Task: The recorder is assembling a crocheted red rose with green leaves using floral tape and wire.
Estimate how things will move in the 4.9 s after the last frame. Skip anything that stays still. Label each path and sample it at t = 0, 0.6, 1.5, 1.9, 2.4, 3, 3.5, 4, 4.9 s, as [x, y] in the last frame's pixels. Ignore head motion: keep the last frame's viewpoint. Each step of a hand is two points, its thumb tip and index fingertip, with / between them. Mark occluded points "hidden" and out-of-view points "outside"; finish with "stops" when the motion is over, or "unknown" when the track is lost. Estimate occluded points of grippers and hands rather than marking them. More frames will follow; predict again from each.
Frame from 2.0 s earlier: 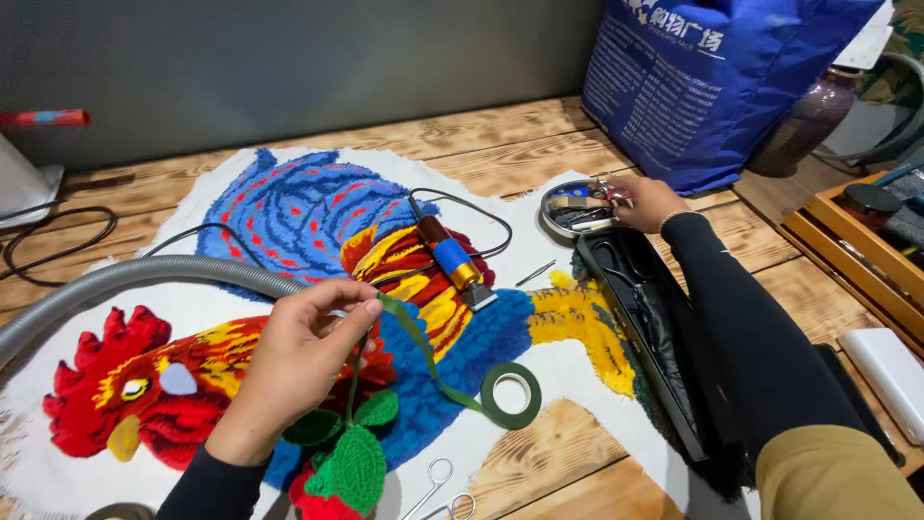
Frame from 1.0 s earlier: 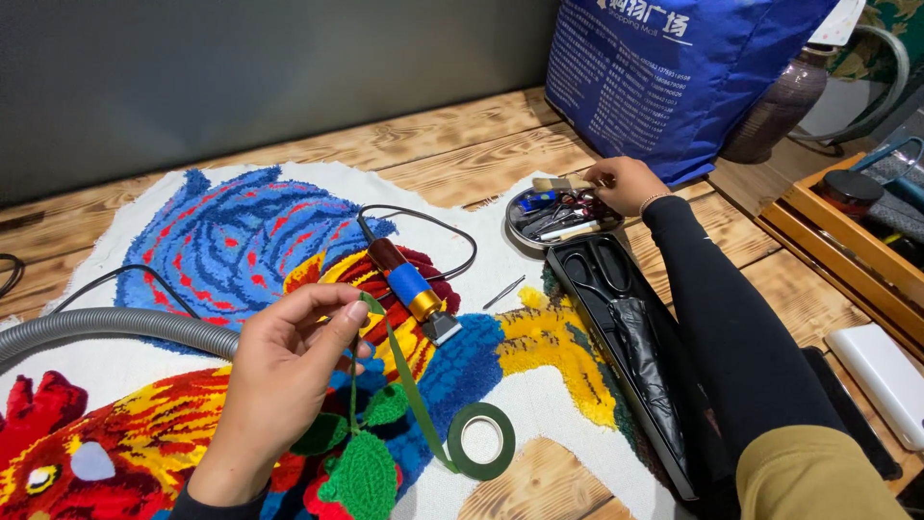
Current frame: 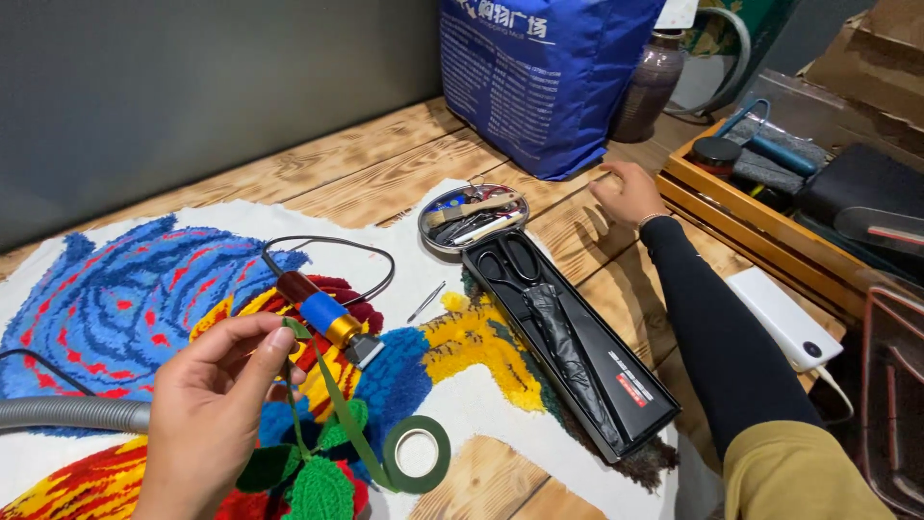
crocheted red rose with green leaves: [312, 477] [370, 388] hidden hidden hidden hidden hidden hidden hidden
small red jar with black lid: [713, 156] [713, 156] [713, 156] [713, 156] [743, 125] [587, 217] stops
blue-handled loop tool: [765, 143] [765, 143] [765, 143] [765, 143] [765, 143] [765, 143] [826, 102] [791, 135] [791, 135]
gray cloth: [765, 172] [765, 172] [765, 172] [765, 172] [765, 172] [765, 172] [784, 143] [765, 163] [765, 163]
left hand: [282, 339]/[288, 322] [341, 276]/[341, 265] [331, 269]/[329, 262] [334, 280]/[332, 273] [330, 295]/[328, 288] [319, 298]/[318, 298] [289, 310]/[285, 315] [290, 307]/[287, 311] [329, 309]/[326, 301]
right hand: [590, 186]/[601, 166] [744, 165]/[750, 160] [740, 180]/[740, 180] [731, 191]/[729, 190] [709, 143]/[750, 110] [696, 145]/[712, 121] [837, 136]/[842, 115] [756, 207]/[741, 204] [756, 205]/[755, 205]

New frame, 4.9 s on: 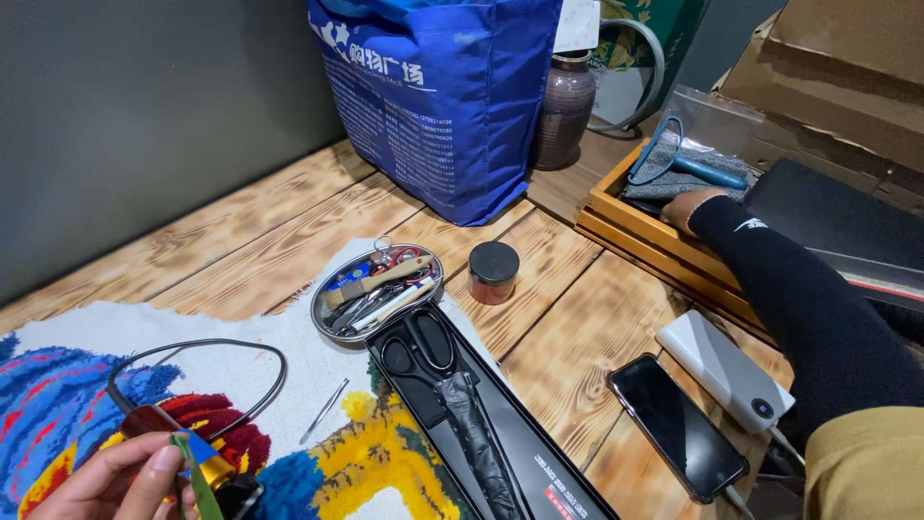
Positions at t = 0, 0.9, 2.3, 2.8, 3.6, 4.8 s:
blue-handled loop tool: [684, 162] [669, 151] [553, 479] stops
gray cloth: [667, 185] [691, 162] [608, 379] stops
black leather pouch: hidden hidden [724, 136] [462, 382] outside outside
left hand: [172, 456]/[170, 443] [170, 460]/[169, 442] [130, 475]/[140, 456] outside outside outside
right hand: [666, 223]/[667, 222] [693, 214]/[673, 199] [736, 118]/[747, 80] [452, 342]/[444, 341] outside/[306, 503] outside

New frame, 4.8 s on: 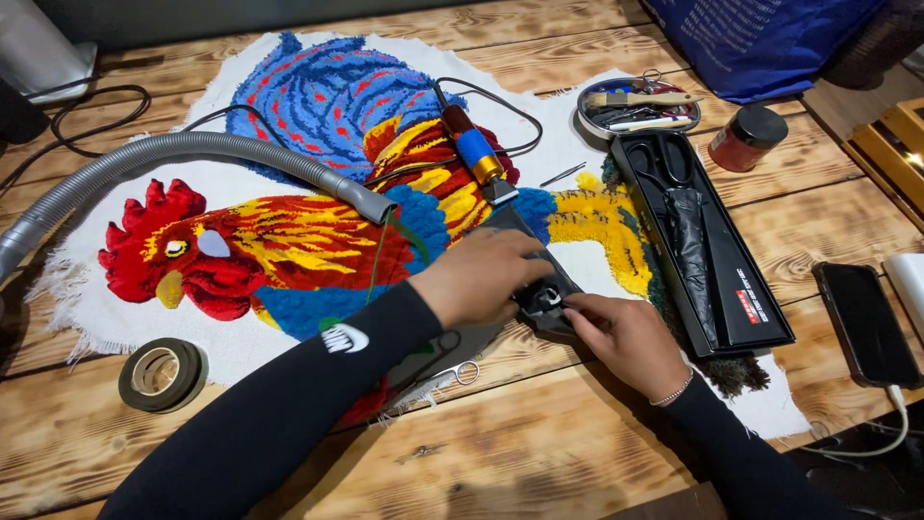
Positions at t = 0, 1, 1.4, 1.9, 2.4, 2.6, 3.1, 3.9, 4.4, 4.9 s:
crocheted red rose with green leaves: [364, 397] [364, 397] [364, 397] [364, 397] [364, 397] [364, 397] [364, 397] [364, 397] [364, 397] [337, 362]
black leather pouch: [531, 274] [507, 270] [503, 271] [501, 266] [527, 294] [549, 293] [563, 209] [768, 183] [777, 203] [752, 206]
silver pliers: [547, 298] [529, 304] [526, 302] [512, 300] [545, 301] [579, 294] [664, 254] [791, 245] [691, 201] [582, 154]
left hand: [514, 310]/[548, 271] [523, 319]/[503, 311] [510, 306]/[488, 303] [505, 304]/[479, 302] [491, 296]/[540, 267] [505, 309]/[534, 262] [547, 268]/[524, 222] [485, 189]/[483, 176] [394, 172]/[406, 169] [363, 218]/[362, 219]
right hand: [570, 317]/[569, 300] [544, 323]/[546, 308] [547, 315]/[543, 303] [516, 313]/[523, 302] [548, 307]/[551, 311] [596, 287]/[592, 290] [692, 185]/[671, 199] [797, 164]/[802, 182] [823, 174]/[829, 190] [583, 136]/[571, 134]

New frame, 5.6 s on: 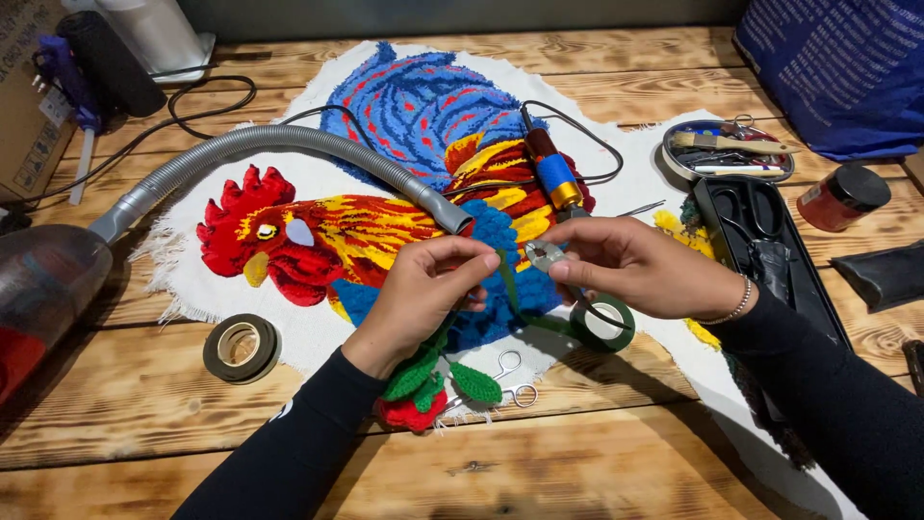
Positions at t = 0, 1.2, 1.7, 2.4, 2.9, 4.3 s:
crocheted red rose with green leaves: [423, 378] [467, 418] [463, 419] [449, 438] [445, 441] [455, 456]
silver pliers: [557, 269] [614, 313] [602, 309] [606, 327] [601, 323] [545, 301]
left hand: [489, 262]/[496, 259] [565, 333]/[571, 322] [560, 332]/[562, 320] [555, 345]/[560, 334] [554, 344]/[556, 337] [514, 309]/[516, 303]
right hand: [561, 271]/[535, 257] [615, 324]/[599, 342] [608, 327]/[605, 337] [607, 334]/[605, 357] [600, 331]/[598, 352] [550, 310]/[534, 308]

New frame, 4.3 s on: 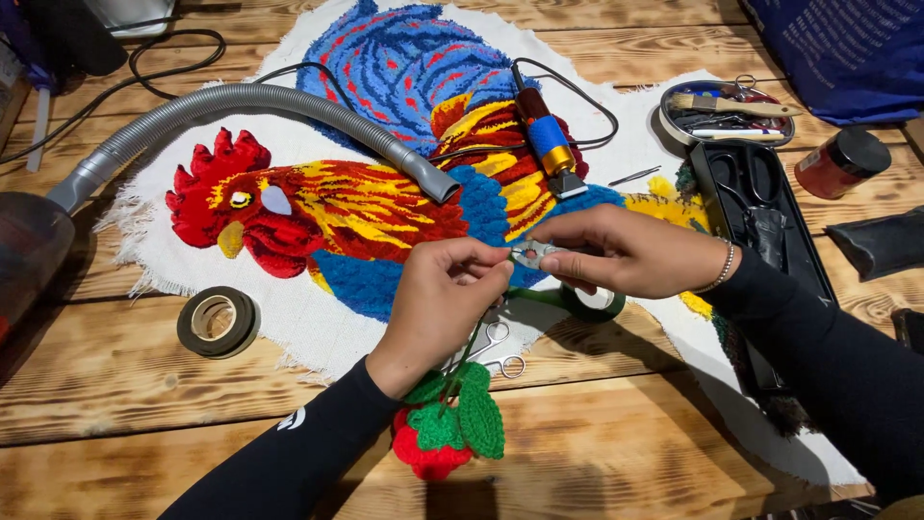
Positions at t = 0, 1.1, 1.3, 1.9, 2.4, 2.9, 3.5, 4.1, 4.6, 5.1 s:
crocheted red rose with green leaves: [446, 412] [506, 391] [478, 383] [435, 395] [419, 297] [416, 298] [394, 329] [413, 316] stops
silver pliers: [541, 259] [536, 265] [550, 283] [603, 313] [600, 328] [592, 332] [592, 324] [596, 339] [593, 339] [588, 336]
left hand: [510, 267]/[511, 262] [514, 264]/[521, 238] [500, 259]/[504, 224] [533, 310]/[541, 296] [544, 335]/[554, 320] [540, 335]/[553, 321] [543, 327]/[552, 311] [557, 343]/[558, 325] [553, 344]/[553, 327] [547, 340]/[548, 323]
right hand: [547, 268]/[530, 267] [533, 275]/[512, 250] [557, 278]/[531, 273] [615, 302]/[609, 331] [612, 323]/[609, 350] [603, 324]/[604, 348] [605, 320]/[595, 342] [608, 328]/[588, 350] [605, 331]/[589, 355] [597, 330]/[580, 350]

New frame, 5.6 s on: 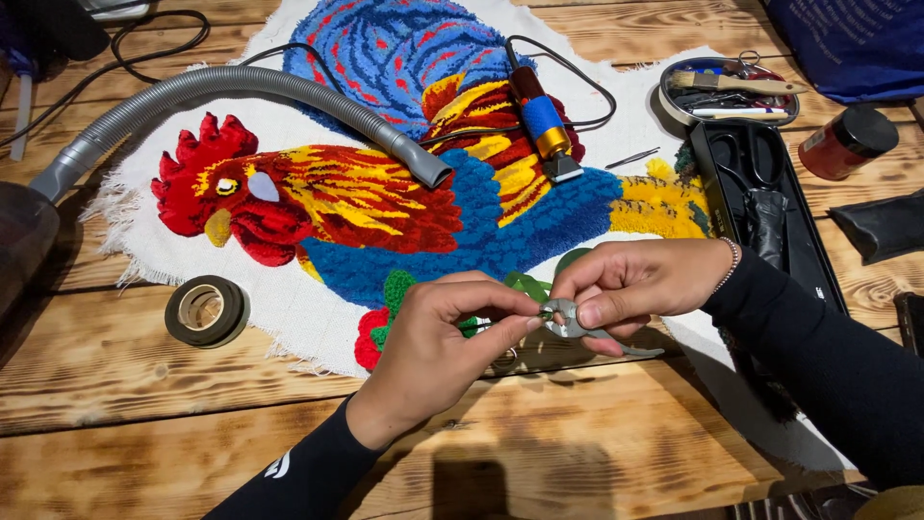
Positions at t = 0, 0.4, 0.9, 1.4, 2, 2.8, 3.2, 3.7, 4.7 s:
crocheted red rose with green leaves: [388, 318] [382, 318] [377, 325] [378, 327] [370, 334] [420, 342] [413, 339] [413, 332] [393, 332]
silver pliers: [573, 321] [567, 311] [572, 316] [578, 311] [576, 303] [753, 208] [918, 195] [918, 196] [913, 206]
left hand: [529, 326]/[533, 309] [528, 320]/[529, 305] [527, 317]/[530, 302] [532, 319]/[534, 303] [527, 307]/[528, 290] [492, 230]/[498, 206] [477, 209]/[482, 207] [466, 218]/[478, 185] [442, 226]/[451, 219]
right hand: [584, 317]/[572, 334] [576, 312]/[562, 331] [585, 311]/[570, 330] [585, 310]/[578, 333] [585, 300]/[574, 322] [759, 192]/[721, 183] [900, 203]/[921, 205] [853, 117]/[866, 109] [472, 209]/[457, 205]

